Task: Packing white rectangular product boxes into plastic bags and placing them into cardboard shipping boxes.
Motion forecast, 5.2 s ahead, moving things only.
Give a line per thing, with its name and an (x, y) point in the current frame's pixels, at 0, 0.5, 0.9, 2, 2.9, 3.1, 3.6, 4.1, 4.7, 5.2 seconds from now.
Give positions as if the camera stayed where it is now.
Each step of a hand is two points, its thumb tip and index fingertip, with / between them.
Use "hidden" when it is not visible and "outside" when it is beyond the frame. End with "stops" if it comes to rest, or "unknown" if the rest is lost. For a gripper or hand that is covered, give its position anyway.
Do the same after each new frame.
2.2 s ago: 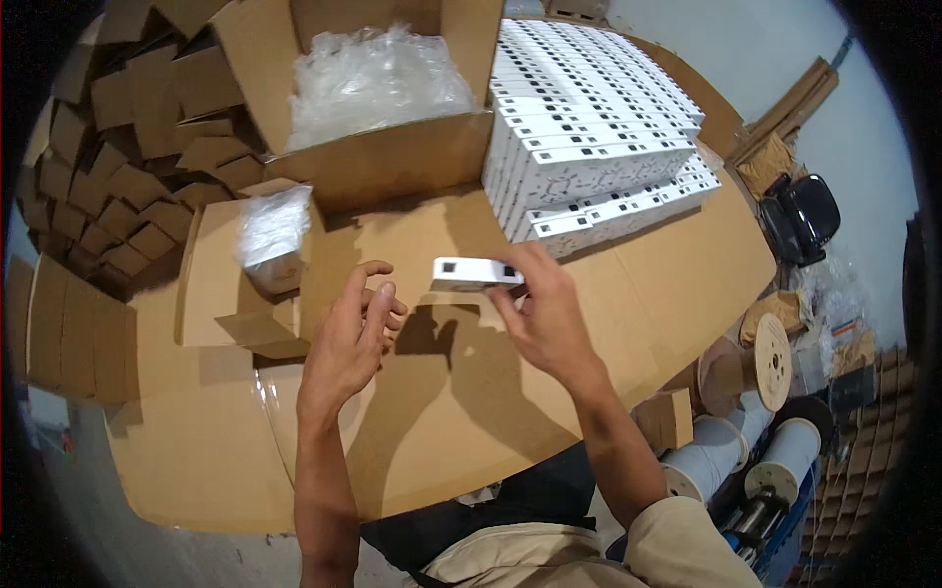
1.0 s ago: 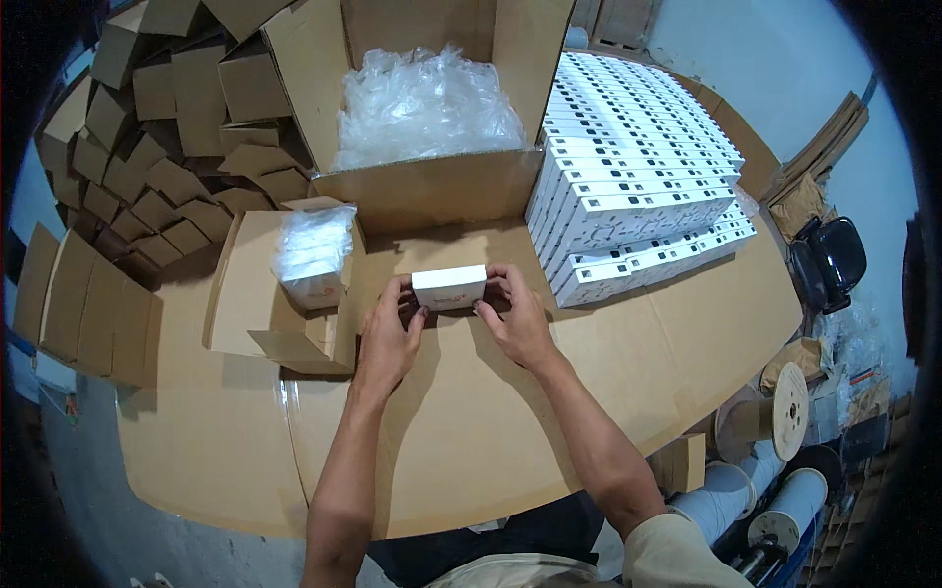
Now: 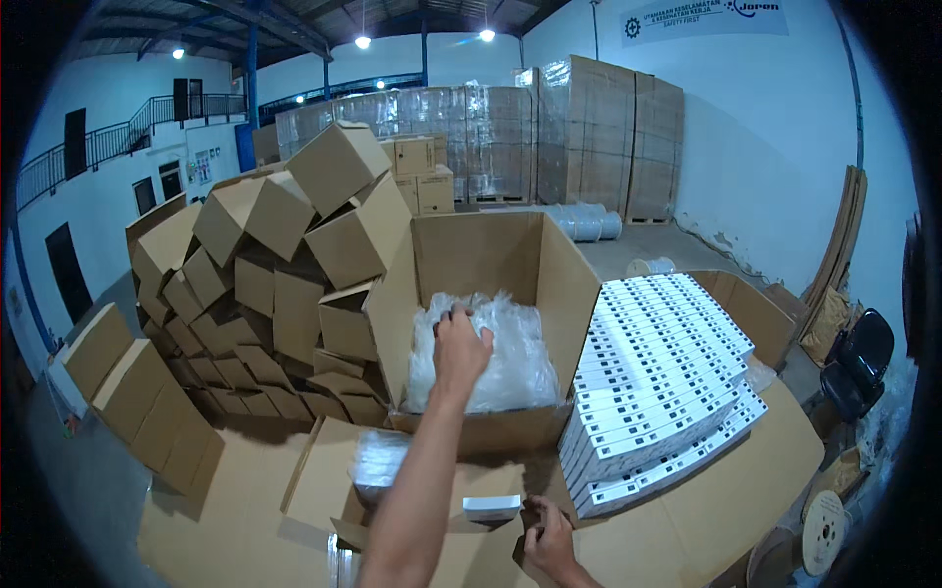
clear plastic bag: hidden hidden (442, 279) (498, 549) (489, 559) (497, 559) (497, 549) (490, 546) (504, 552) (501, 549)
left hand: (481, 334)/(463, 315) (438, 315)/(436, 309) (432, 277)/(426, 273) (481, 542)/(484, 540) (463, 534)/(462, 539) (489, 545)/(478, 541) (462, 535)/(469, 542) (465, 535)/(469, 538) (467, 537)/(467, 541) (454, 533)/(459, 533)
right hand: (532, 527)/(533, 501) (529, 528)/(529, 505) (530, 528)/(532, 501) (501, 554)/(507, 528) (507, 555)/(518, 542) (518, 542)/(525, 536) (524, 535)/(528, 526) (526, 532)/(529, 532) (545, 522)/(540, 528) (530, 535)/(530, 533)

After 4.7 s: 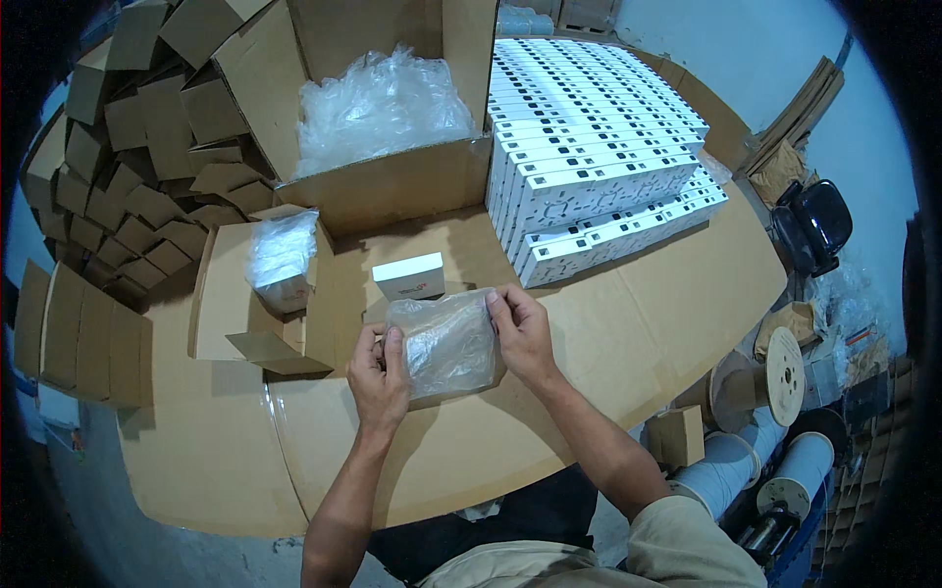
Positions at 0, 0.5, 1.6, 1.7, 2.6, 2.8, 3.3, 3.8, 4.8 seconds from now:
clear plastic bag: (443, 344) (439, 340) (431, 345) (427, 349) (435, 343) (439, 340) (428, 343) (425, 343) (420, 346)
left hand: (394, 330)/(397, 336) (379, 327)/(386, 326) (397, 332)/(401, 340) (382, 329)/(393, 338) (444, 354)/(420, 325) (447, 359)/(422, 330) (447, 359)/(426, 330) (449, 358)/(427, 328) (443, 353)/(420, 331)
right hand: (486, 299)/(481, 308) (470, 317)/(470, 317) (469, 310)/(462, 327) (469, 312)/(465, 329) (470, 310)/(467, 316) (486, 290)/(484, 284) (439, 320)/(433, 297) (440, 321)/(435, 297) (437, 330)/(419, 306)

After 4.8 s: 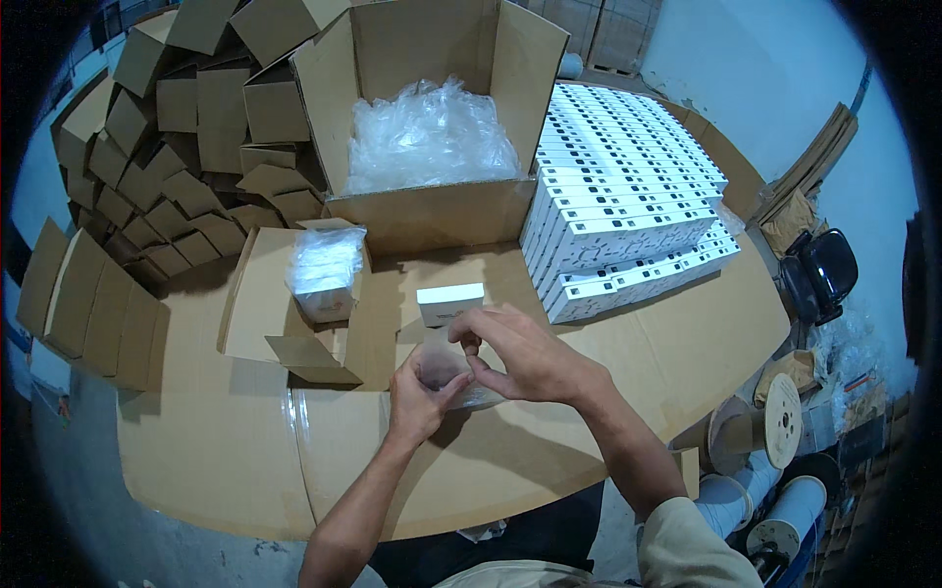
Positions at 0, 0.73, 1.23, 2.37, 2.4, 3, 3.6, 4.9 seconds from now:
white rectangular product box: (450, 304) (450, 304) (450, 304) (474, 274) (473, 275) (458, 316) (448, 338) (455, 348)
clear plastic bag: (453, 369) (457, 369) (457, 358) (452, 357) (452, 355) (455, 361) (449, 358) (455, 346)
left hand: (471, 377)/(450, 355) (481, 394)/(460, 357) (470, 386)/(446, 359) (467, 386)/(445, 357) (466, 386)/(443, 357) (463, 382)/(438, 350) (433, 347)/(429, 340) (419, 338)/(426, 333)
right hand: (475, 355)/(462, 331) (471, 369)/(455, 348) (505, 282)/(491, 269) (508, 287)/(520, 276) (507, 289)/(518, 278) (492, 306)/(499, 294) (478, 316)/(480, 311) (483, 324)/(468, 323)

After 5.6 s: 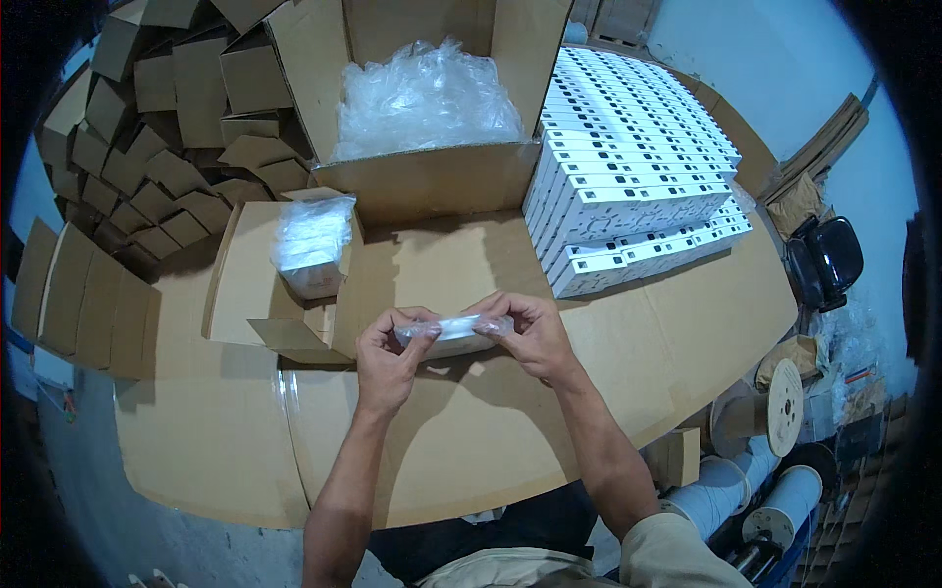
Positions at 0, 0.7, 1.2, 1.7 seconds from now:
left hand: (434, 329)/(425, 332) (428, 319)/(417, 316) (427, 319)/(412, 314) (412, 319)/(402, 309)
right hand: (476, 332)/(476, 327) (477, 312)/(488, 297) (479, 345)/(469, 325) (479, 343)/(473, 315)

